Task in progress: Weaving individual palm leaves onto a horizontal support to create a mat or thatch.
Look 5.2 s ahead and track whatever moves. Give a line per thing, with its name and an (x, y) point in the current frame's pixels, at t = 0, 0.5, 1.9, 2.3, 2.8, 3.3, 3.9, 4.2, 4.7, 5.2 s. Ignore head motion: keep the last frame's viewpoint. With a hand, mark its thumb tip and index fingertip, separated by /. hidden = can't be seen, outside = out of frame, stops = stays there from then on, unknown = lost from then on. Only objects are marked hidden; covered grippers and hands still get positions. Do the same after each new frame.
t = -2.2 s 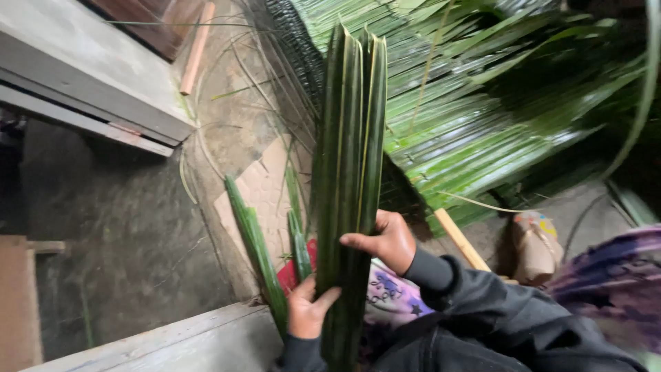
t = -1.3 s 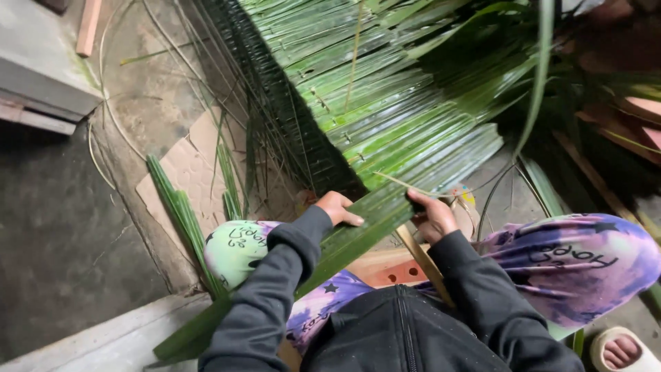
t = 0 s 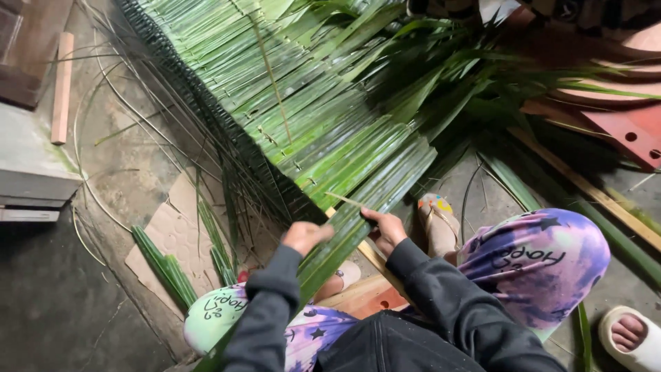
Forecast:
bunch of long green palm leaves: (346, 229) (337, 235) (341, 236) (340, 234) (345, 227) (351, 221) (374, 199) (384, 196) (414, 184) (407, 183)
left hand: (334, 233)/(326, 240) (329, 244)/(322, 236) (333, 238)/(326, 225) (333, 238)/(324, 224) (331, 236)/(311, 226) (346, 223)/(327, 235) (350, 208)/(334, 214) (355, 209)/(339, 214) (351, 219)/(336, 219) (348, 211)/(338, 211)
right hand: (361, 209)/(373, 211) (357, 209)/(369, 210) (358, 210)/(369, 212) (359, 210)/(369, 210) (360, 204)/(368, 208) (360, 204)/(367, 207) (356, 207)/(365, 210) (354, 213)/(370, 224) (387, 193)/(402, 202) (428, 196)/(414, 215)

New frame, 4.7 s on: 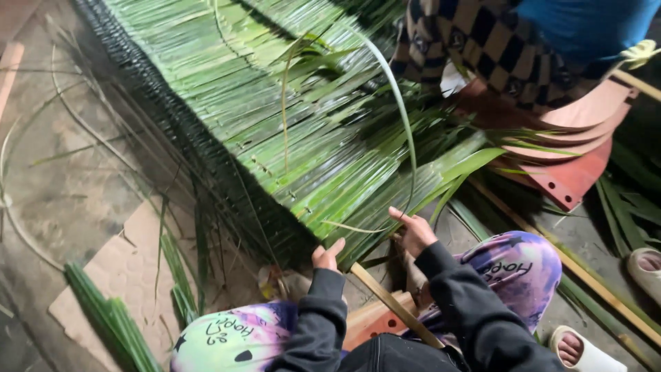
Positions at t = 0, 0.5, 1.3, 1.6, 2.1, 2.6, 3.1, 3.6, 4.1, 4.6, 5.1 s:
bunch of long green palm leaves: (408, 198) (397, 199) (401, 193) (408, 188) (403, 192) (401, 190) (399, 189) (414, 201) (413, 223) (406, 201) (405, 203)
left hand: (349, 235)/(330, 238) (343, 228)/(330, 230) (336, 229)/(327, 230) (335, 231)/(327, 231) (338, 229)/(329, 230) (339, 227)/(331, 229) (339, 225)/(331, 227) (341, 225)/(325, 229) (319, 227)/(323, 234) (309, 222)/(316, 230) (307, 218)/(310, 228)
right hand: (387, 207)/(397, 215) (425, 207)/(406, 229) (447, 148)/(445, 160) (457, 146)/(444, 150) (375, 241)/(378, 227) (399, 213)/(401, 219) (381, 189)/(383, 200) (387, 197)/(400, 207) (390, 209)/(403, 227) (381, 192)/(392, 210) (377, 194)/(386, 210)

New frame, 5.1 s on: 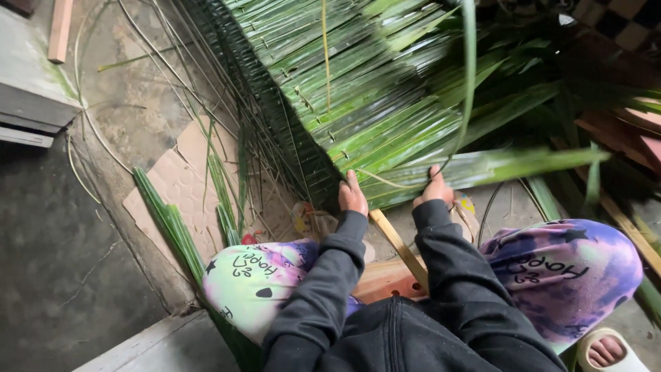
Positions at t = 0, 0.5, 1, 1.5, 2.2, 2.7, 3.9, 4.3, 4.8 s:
bunch of long green palm leaves: (465, 172) (445, 159) (454, 172) (474, 191) (433, 158) (431, 149) (434, 151) (436, 152) (425, 154)
left hand: (350, 171)/(352, 181) (359, 174)/(354, 178) (340, 171)/(343, 179) (353, 204)/(369, 219) (362, 179)/(353, 179) (360, 168)/(337, 177) (364, 170)/(355, 171) (362, 161)/(347, 175) (318, 164)/(314, 164)
right hand: (433, 156)/(440, 175) (433, 140)/(443, 158) (433, 155)/(437, 172) (444, 170)/(449, 190) (422, 139)/(430, 154) (409, 135)/(421, 149) (383, 161)/(390, 174) stops

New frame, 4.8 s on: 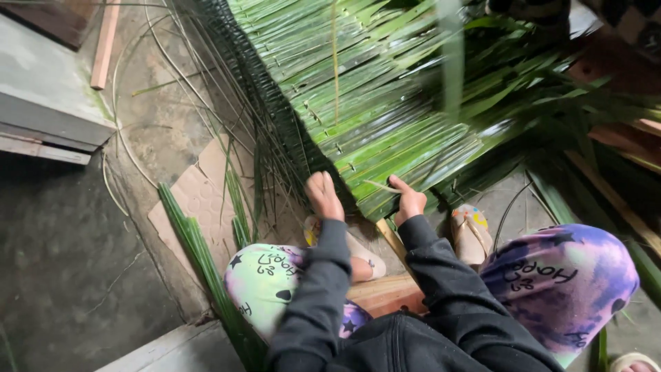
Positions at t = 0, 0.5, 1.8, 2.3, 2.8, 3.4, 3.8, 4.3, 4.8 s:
long thin stitching strip: (451, 41) (401, 13) (373, 136) (469, 260) (458, 109) (513, 104) (513, 104) (448, 143) (472, 148)
left hand: (327, 174)/(323, 174) (338, 124)/(327, 122) (368, 183)/(364, 183) (370, 186)/(365, 185) (373, 186)/(368, 187) (352, 200)/(350, 198) (373, 236)/(375, 253) (363, 234)/(362, 230) (374, 234)/(374, 222)

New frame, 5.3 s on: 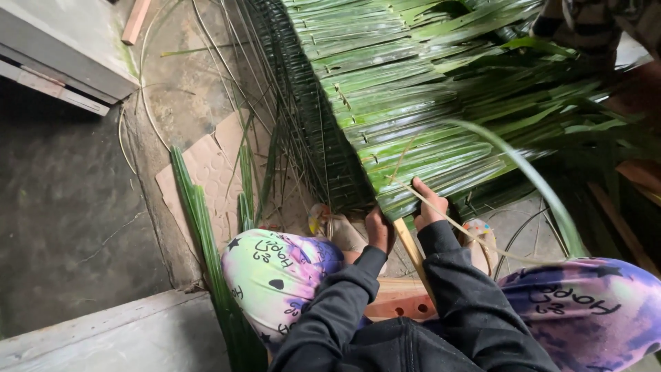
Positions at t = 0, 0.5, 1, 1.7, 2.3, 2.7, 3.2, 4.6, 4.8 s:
bunch of long green palm leaves: (460, 181) (460, 174) (461, 168) (458, 175) (461, 174) (459, 171) (463, 171) (461, 179) (460, 164)
long thin stitching strip: (516, 160) (505, 159) (486, 176) (262, 88) (388, 107) (388, 114) (392, 75) (405, 103) (405, 103)
left hand: (389, 214)/(393, 208) (390, 210)/(393, 207) (394, 191)/(387, 190) (232, 66)/(270, 44) (392, 135)/(384, 134) (393, 197)/(406, 194) (427, 189)/(409, 202) (462, 333)/(441, 253) (322, 260)/(308, 231)
right hand: (412, 168)/(425, 186) (413, 169)/(423, 185) (412, 170)/(423, 183) (413, 172)/(424, 185) (415, 171)/(427, 185) (414, 171)/(428, 186) (413, 172)/(423, 183) (451, 178)/(432, 184) (472, 183)/(452, 196)

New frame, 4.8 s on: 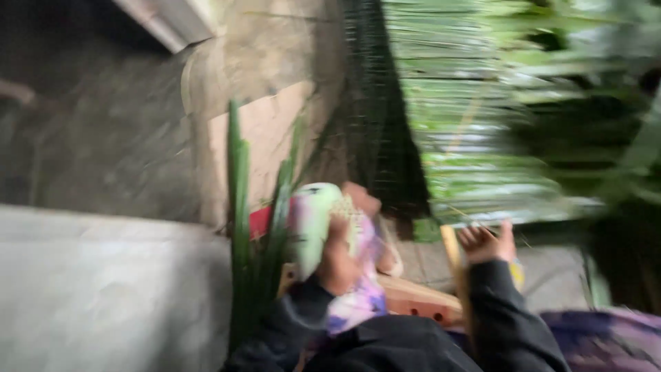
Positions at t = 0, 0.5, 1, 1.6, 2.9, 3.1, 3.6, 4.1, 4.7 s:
dark green palm leaf: hidden (277, 214) (280, 232) (270, 201) (388, 209) (384, 206) (374, 212) (362, 184) (352, 183)
light green palm leaf: hidden hidden hidden hidden (283, 215) (272, 213) (261, 204) (240, 195) (318, 205)
left hand: (375, 239)/(371, 207) (261, 239)/(258, 239) (278, 257)/(271, 253) (265, 202)/(257, 206) (278, 231)/(270, 227) (272, 225)/(264, 222) (259, 208)/(262, 211) (240, 210)/(229, 191) (319, 221)/(320, 196)
right hand: (509, 219)/(484, 226) (496, 259)/(496, 245) (518, 253)/(507, 247) (421, 223)/(415, 196) (378, 221)/(368, 216) (375, 214)/(364, 208) (372, 203)/(356, 200) (352, 175)/(337, 169) (347, 175)/(331, 169)

